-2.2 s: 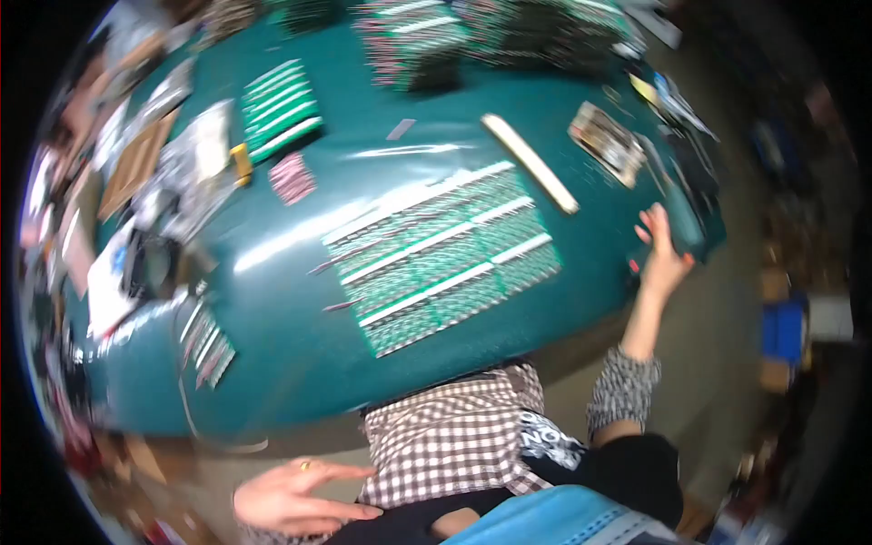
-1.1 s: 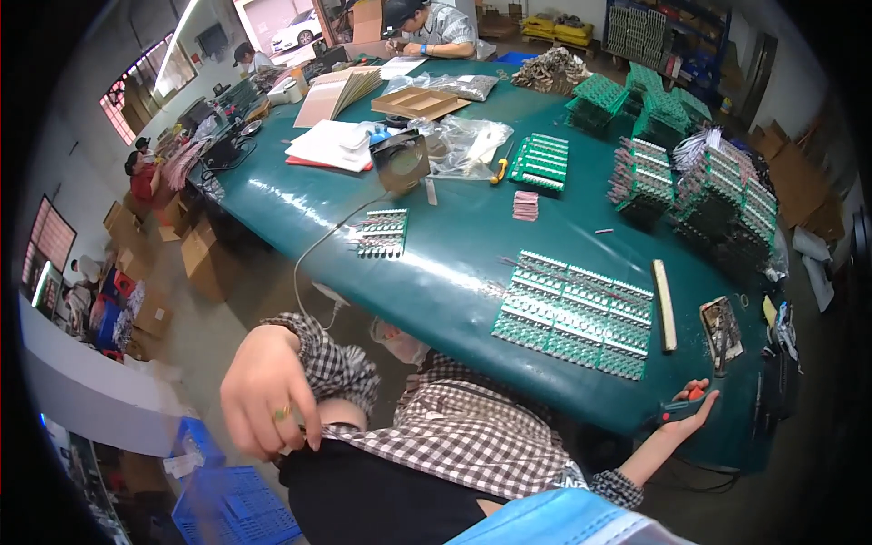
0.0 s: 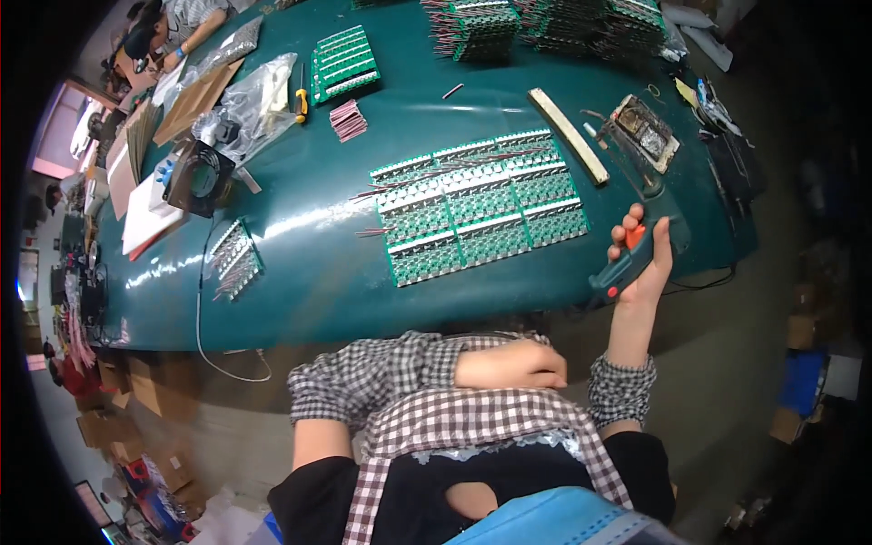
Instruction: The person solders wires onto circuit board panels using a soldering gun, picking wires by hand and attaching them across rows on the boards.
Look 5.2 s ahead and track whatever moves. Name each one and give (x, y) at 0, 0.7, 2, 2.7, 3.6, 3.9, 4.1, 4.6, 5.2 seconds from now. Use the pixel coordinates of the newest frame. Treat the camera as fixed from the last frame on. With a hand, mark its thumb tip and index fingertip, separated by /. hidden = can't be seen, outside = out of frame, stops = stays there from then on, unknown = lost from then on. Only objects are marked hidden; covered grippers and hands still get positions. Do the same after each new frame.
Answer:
green soldering gun: (661, 214) (569, 236) (592, 217) (596, 227) (722, 215) (714, 197) (696, 208) (619, 220) (579, 243)
short red and white wire: hidden hidden hidden (366, 142) (356, 162) (362, 166) (359, 184) (400, 208) (396, 232)
left hand: (561, 382)/(561, 378) (428, 184)/(439, 181) (359, 141)/(352, 137) (372, 149)/(362, 142) (357, 164)/(356, 157) (358, 167)/(357, 166) (362, 183)/(362, 183) (395, 208)/(394, 208) (401, 230)/(396, 228)
right hand: (668, 219)/(636, 212) (561, 264)/(537, 250) (594, 236)/(572, 236) (594, 247)/(575, 246) (705, 225)/(699, 214) (695, 198)/(700, 198) (691, 221)/(671, 213) (631, 235)/(590, 232) (571, 267)/(566, 250)

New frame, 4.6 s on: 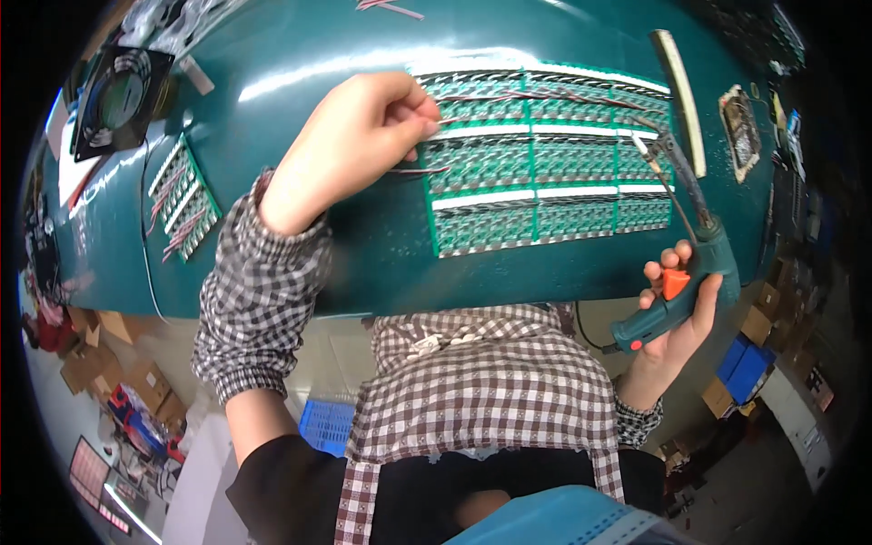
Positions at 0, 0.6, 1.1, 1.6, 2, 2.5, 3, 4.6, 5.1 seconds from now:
green soldering gun: (714, 252) (670, 265) (654, 265) (637, 268) (626, 268) (619, 268) stops
short red and white wire: (436, 124) (426, 164) (447, 174) (449, 169) stops
left hand: (428, 125)/(424, 122) (435, 162)/(426, 156) (448, 172)/(444, 169) (449, 169)/(446, 163) (455, 172)/(445, 169) (449, 167)/(449, 162) stops
right hand: (718, 275)/(678, 243) (658, 303)/(644, 250) (640, 306)/(626, 256) (622, 304)/(610, 264) (597, 311)/(595, 284) (590, 304)/(589, 289) (573, 317)/(608, 266) (568, 319)/(599, 270) (566, 320)/(597, 270)

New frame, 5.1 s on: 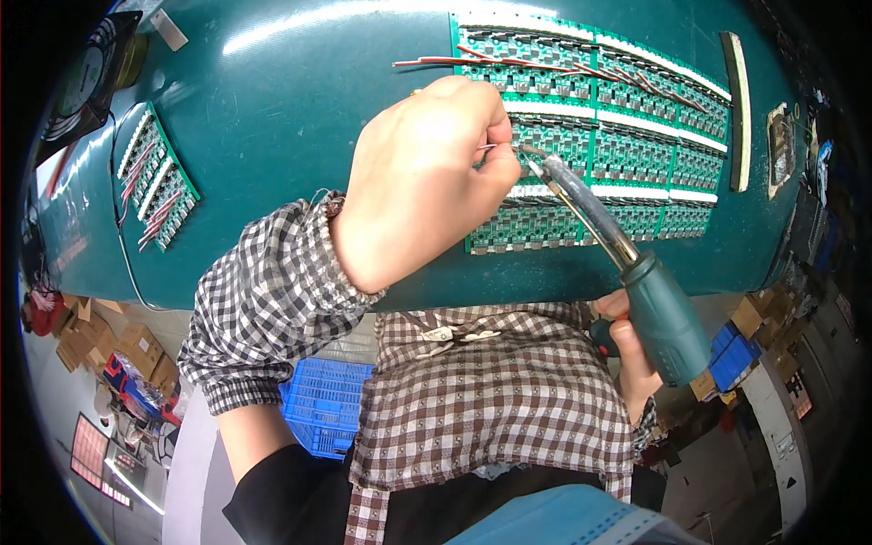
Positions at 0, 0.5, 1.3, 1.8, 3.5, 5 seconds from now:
right hand: (593, 331)/(630, 279) (603, 331)/(636, 280) (598, 337)/(639, 279) (590, 335)/(631, 284) (590, 337)/(629, 287) (588, 332)/(618, 296)

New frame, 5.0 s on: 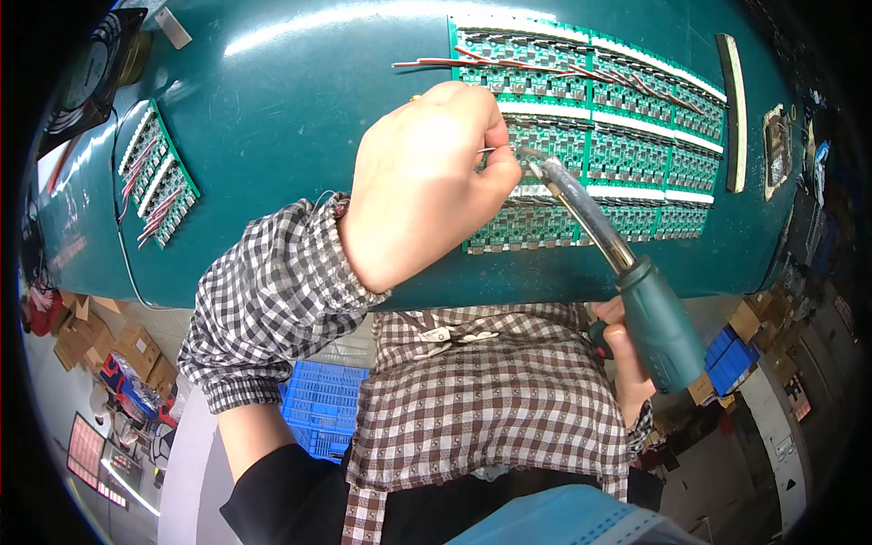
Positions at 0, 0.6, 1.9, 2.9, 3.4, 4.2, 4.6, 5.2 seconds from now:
right hand: (585, 333)/(614, 296) (588, 335)/(618, 294) (588, 336)/(621, 292) (583, 335)/(615, 294) (588, 334)/(618, 292) (588, 337)/(621, 290) (599, 334)/(629, 284) (632, 335)/(628, 292)

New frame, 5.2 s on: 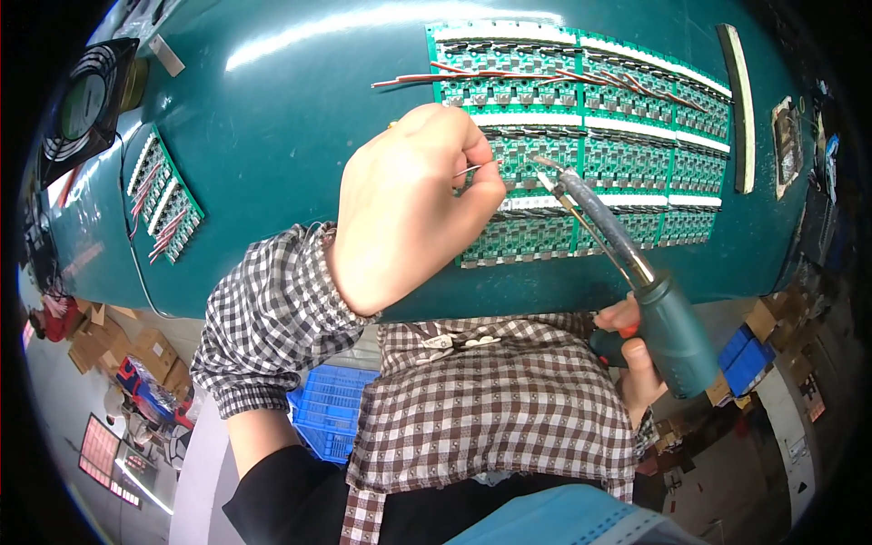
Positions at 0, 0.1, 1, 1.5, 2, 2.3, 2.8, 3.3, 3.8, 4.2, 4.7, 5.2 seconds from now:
green soldering gun: (664, 302) (666, 302) (735, 304) (808, 366) (799, 300) (784, 290) (754, 272) (723, 277) (696, 285) (679, 286) (662, 285) (655, 284)
short red and white wire: (473, 169) (467, 170) (458, 158) (458, 158) (458, 158) (458, 158) (458, 158) hidden hidden hidden hidden hidden
short red and white wire: hidden hidden outside outside outside (345, 1) (346, 50) (488, 151) (487, 146) stops
left hand: (475, 168)/(472, 159) (478, 172)/(467, 164) outside outside outside (353, 0)/outside (388, 55)/(382, 48) (486, 149)/(482, 144) (479, 142)/(478, 140) stops
right hand: (631, 346)/(630, 300) (630, 346)/(627, 306) (726, 330)/(707, 284) (796, 358)/(800, 334) (789, 304)/(785, 281) (777, 318)/(758, 281) (751, 306)/(720, 267) (711, 321)/(685, 266) (674, 328)/(662, 272) (647, 328)/(645, 278) (626, 323)/(634, 278) (597, 330)/(634, 278)

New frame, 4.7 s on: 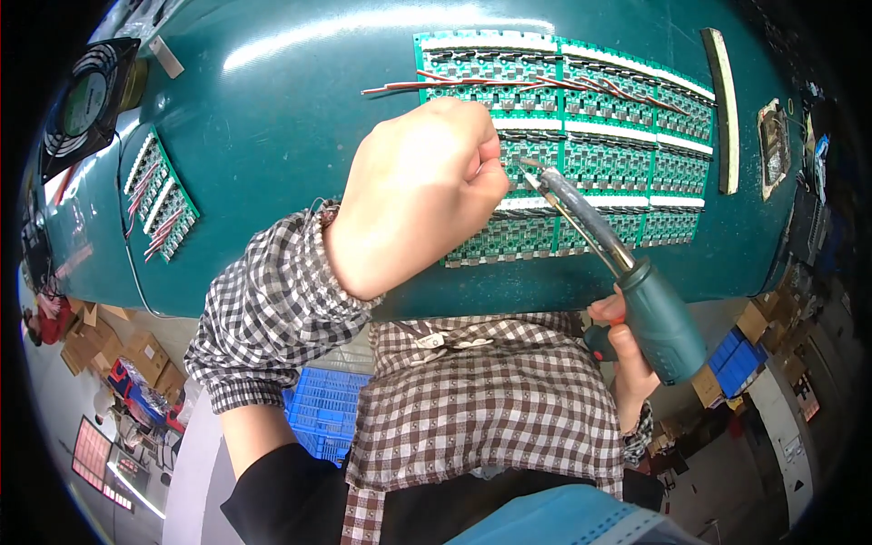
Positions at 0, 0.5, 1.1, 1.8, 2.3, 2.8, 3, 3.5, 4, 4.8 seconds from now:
right hand: (614, 328)/(621, 285) (586, 334)/(621, 285) (583, 335)/(616, 288) (585, 337)/(617, 293) (579, 338)/(610, 298) (584, 340)/(617, 295) (582, 339)/(614, 299) (582, 338)/(613, 300) (578, 337)/(603, 306) unknown

